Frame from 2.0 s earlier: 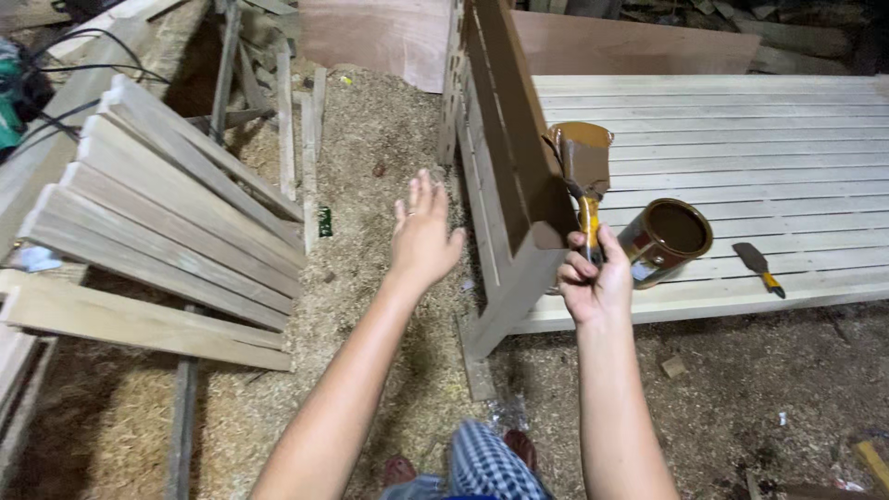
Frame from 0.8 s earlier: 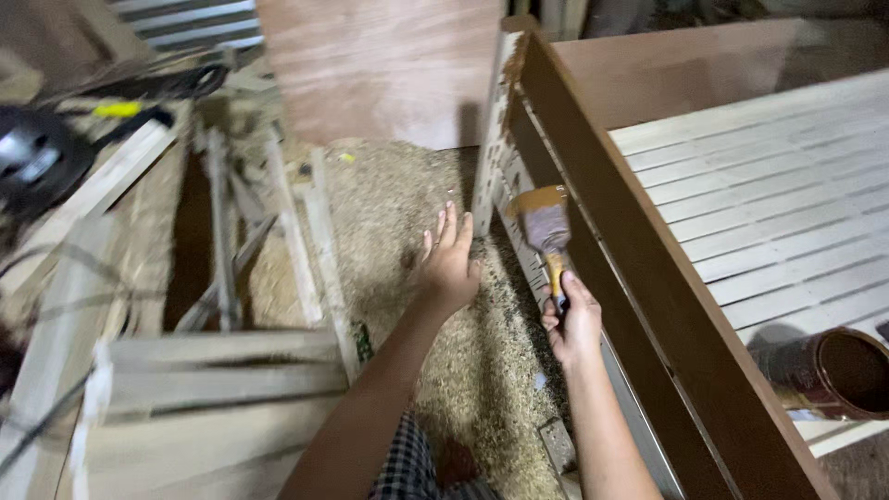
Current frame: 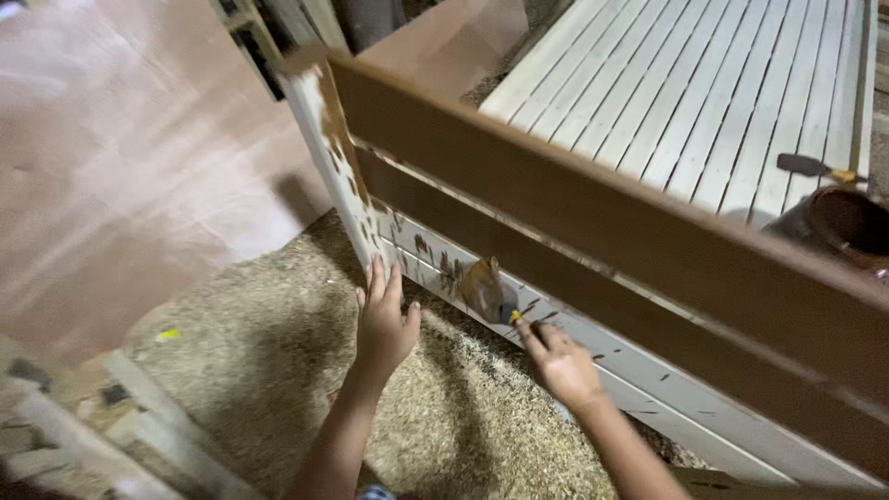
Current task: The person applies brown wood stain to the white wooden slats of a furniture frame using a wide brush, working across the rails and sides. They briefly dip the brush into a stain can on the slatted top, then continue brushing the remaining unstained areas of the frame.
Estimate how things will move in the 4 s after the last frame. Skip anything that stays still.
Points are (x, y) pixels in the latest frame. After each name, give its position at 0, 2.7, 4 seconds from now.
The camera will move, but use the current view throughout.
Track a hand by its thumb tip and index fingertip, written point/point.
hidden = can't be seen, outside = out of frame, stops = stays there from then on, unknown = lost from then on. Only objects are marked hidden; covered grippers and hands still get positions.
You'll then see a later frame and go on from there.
wide paintbrush with yellow and black handle: (497, 304) (544, 263) (411, 181)
left hand: (415, 303)/(393, 263) (449, 287)/(425, 252) (418, 289)/(398, 255)
right hand: (545, 346)/(519, 319) (581, 295)/(553, 276) (420, 191)/(442, 185)

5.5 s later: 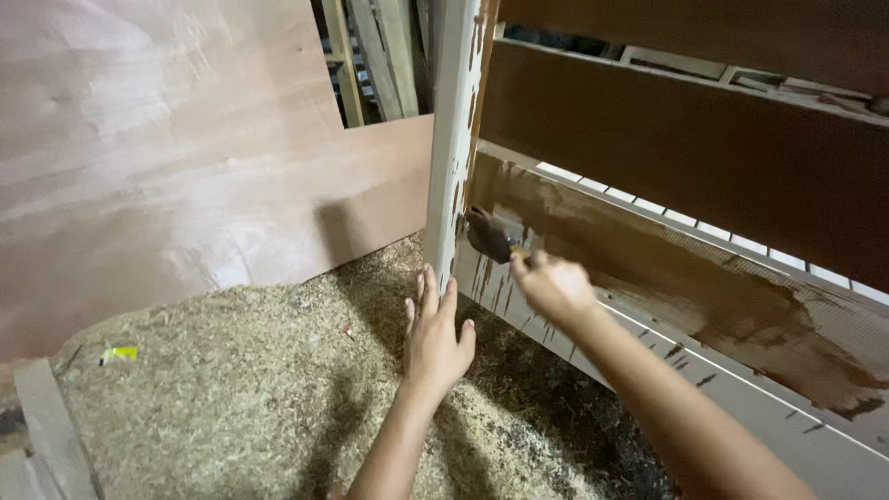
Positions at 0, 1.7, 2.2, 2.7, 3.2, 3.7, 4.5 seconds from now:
wide paintbrush with yellow and black handle: (499, 244) (581, 241) (659, 263) (585, 219) (515, 190) (517, 206) (496, 245)
left hand: (468, 321)/(448, 276) (464, 312)/(445, 267) (479, 299)/(458, 257) (487, 309)/(469, 264) (480, 317)/(462, 272) (487, 314)/(470, 270) (466, 306)/(448, 260)
right hand: (535, 262)/(512, 241) (614, 284)/(591, 259) (693, 308)/(678, 278) (632, 261)/(597, 223) (560, 233)/(539, 207) (557, 247)/(544, 222) (523, 277)/(508, 249)

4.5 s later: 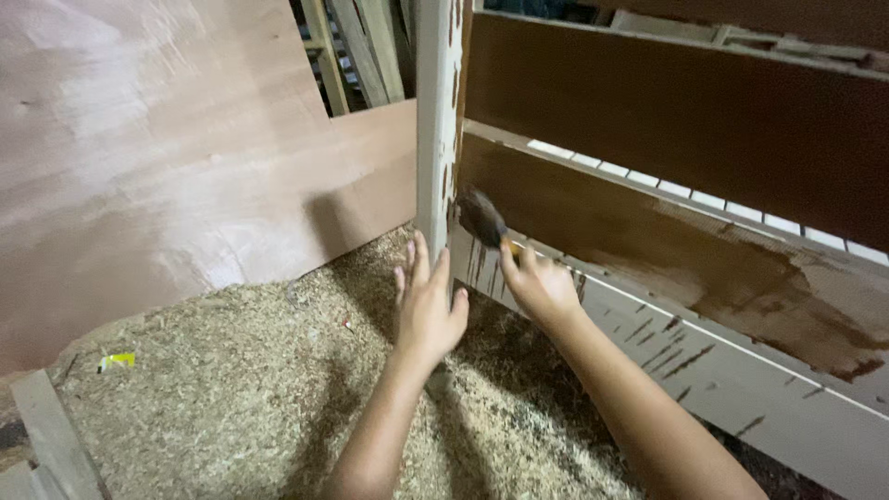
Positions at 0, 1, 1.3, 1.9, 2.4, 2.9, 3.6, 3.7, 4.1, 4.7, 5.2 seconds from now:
wide paintbrush with yellow and black handle: (490, 229) outside (679, 249) (841, 329) (717, 280) (565, 219) (665, 288) (601, 265) (749, 348) (744, 354) (597, 256)
left hand: (463, 293)/(442, 248) (571, 323)/(555, 271) (572, 327)/(555, 277) (586, 341)/(568, 288) (580, 355)/(563, 304) (541, 336)/(524, 287) (559, 334)/(540, 284) (553, 331)/(532, 285) (560, 337)/(538, 294) (544, 335)/(520, 292) (536, 320)/(509, 281)
right hand: (519, 260)/(503, 233) outside (742, 312)/(704, 278) outside/(885, 376) (777, 329)/(765, 305) (611, 253)/(594, 227) (708, 339)/(694, 318) (649, 313)/(629, 292) (781, 401)/(760, 379) (778, 416)/(766, 398) (640, 318)/(633, 293)

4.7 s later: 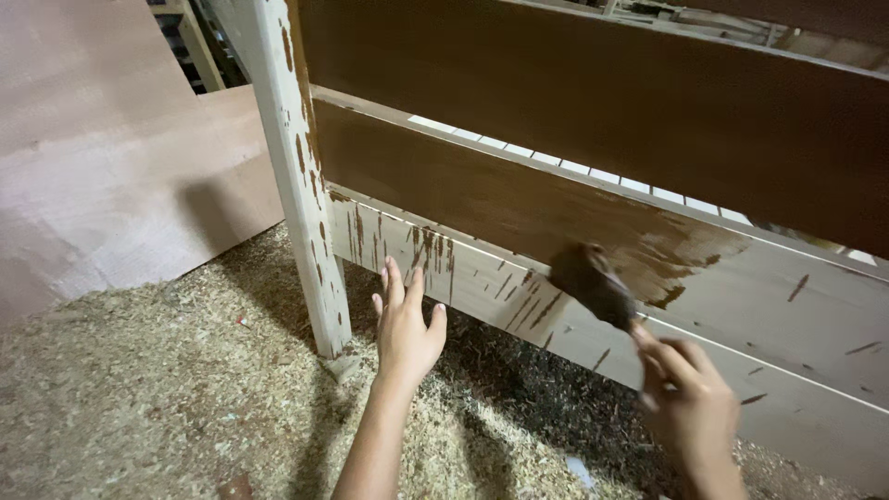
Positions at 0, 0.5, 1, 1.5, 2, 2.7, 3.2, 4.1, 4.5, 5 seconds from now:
wide paintbrush with yellow and black handle: (610, 300) (483, 224) (499, 234) (361, 163) (610, 243) (790, 315) (796, 348) (798, 338) (882, 340) outside
left hand: (439, 306)/(414, 267) (430, 292)/(403, 257) (418, 297)/(390, 260) (401, 297)/(378, 267) (516, 332)/(501, 284) (571, 352)/(554, 317) (648, 394)/(641, 387) (747, 359)/(724, 338) (818, 347)/(793, 326) (875, 363)/(869, 340)
right hand: (637, 349)/(627, 335) (524, 278)/(516, 256) (531, 291)/(518, 254) (395, 189)/(376, 167) (657, 282)/(644, 271) (859, 383)/(836, 354) (827, 414)/(828, 376) (787, 448)/(773, 439) outside outside

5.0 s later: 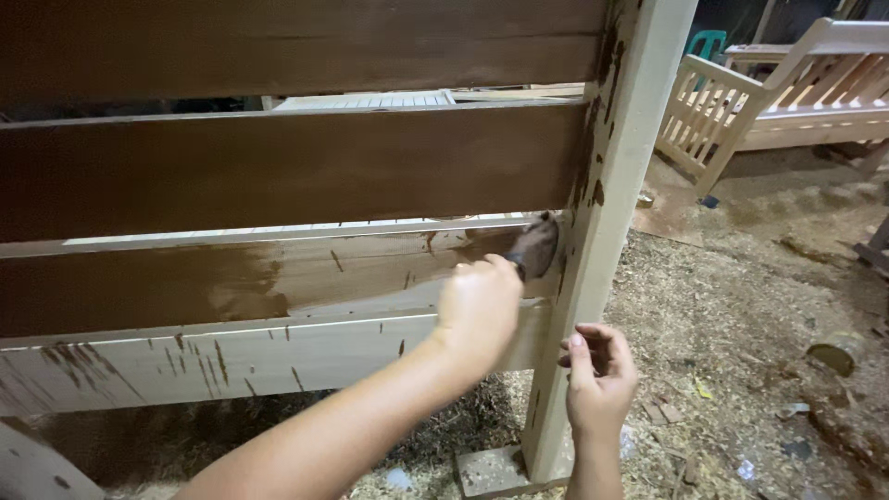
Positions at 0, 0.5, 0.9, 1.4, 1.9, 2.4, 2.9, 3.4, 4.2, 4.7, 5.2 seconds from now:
wide paintbrush with yellow and black handle: (526, 257) (525, 255) (509, 301) (526, 288) (518, 295) (421, 292) (483, 295) (520, 284) (414, 312) (449, 275) (531, 251)
left hand: (497, 280)/(490, 265) (495, 282)/(496, 248) (484, 333)/(483, 295) (495, 326)/(492, 294) (494, 321)/(489, 289) (393, 333)/(384, 299) (453, 322)/(449, 302) (477, 306)/(476, 288) (376, 332)/(390, 310) (421, 299)/(422, 283) (498, 269)/(490, 260)
right hand: (575, 336)/(578, 328) (582, 341)/(582, 334) (579, 343)/(593, 323) (583, 343)/(594, 326) (578, 343)/(587, 328) (562, 344)/(570, 329) (545, 341)/(553, 324) (559, 340)/(566, 323) (572, 339)/(582, 320) (550, 337)/(558, 320) (557, 341)/(564, 322)

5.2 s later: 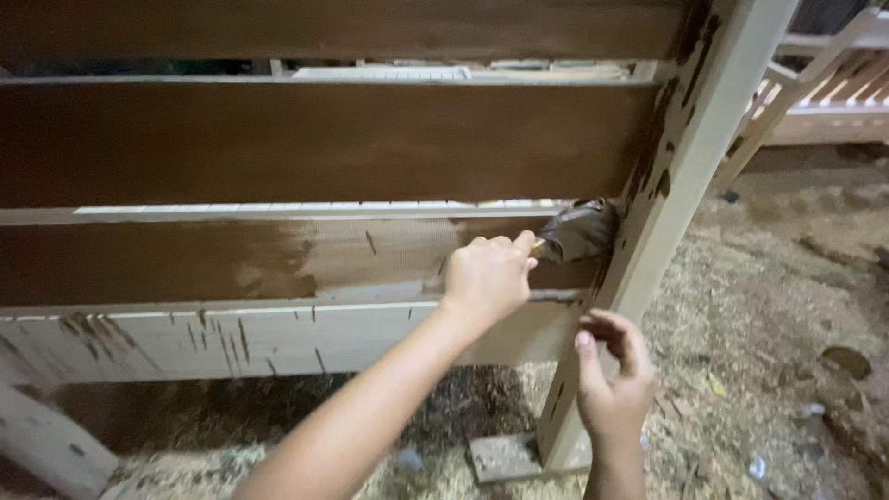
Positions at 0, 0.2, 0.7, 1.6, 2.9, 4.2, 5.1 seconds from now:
wide paintbrush with yellow and black handle: (563, 239) (465, 246) (431, 243) (426, 246) (473, 281) (533, 264) (512, 272)
left hand: (527, 257)/(518, 246) (432, 273)/(430, 255) (399, 269)/(397, 246) (386, 271)/(386, 254) (323, 306)/(289, 284) (329, 320)/(305, 284) (361, 332)/(342, 295)
right hand: (585, 333)/(593, 314) (589, 333)/(599, 315) (550, 329)/(557, 309) (506, 330)/(510, 315) (518, 310)/(525, 279) (570, 274)/(578, 280) (553, 291)/(551, 290)

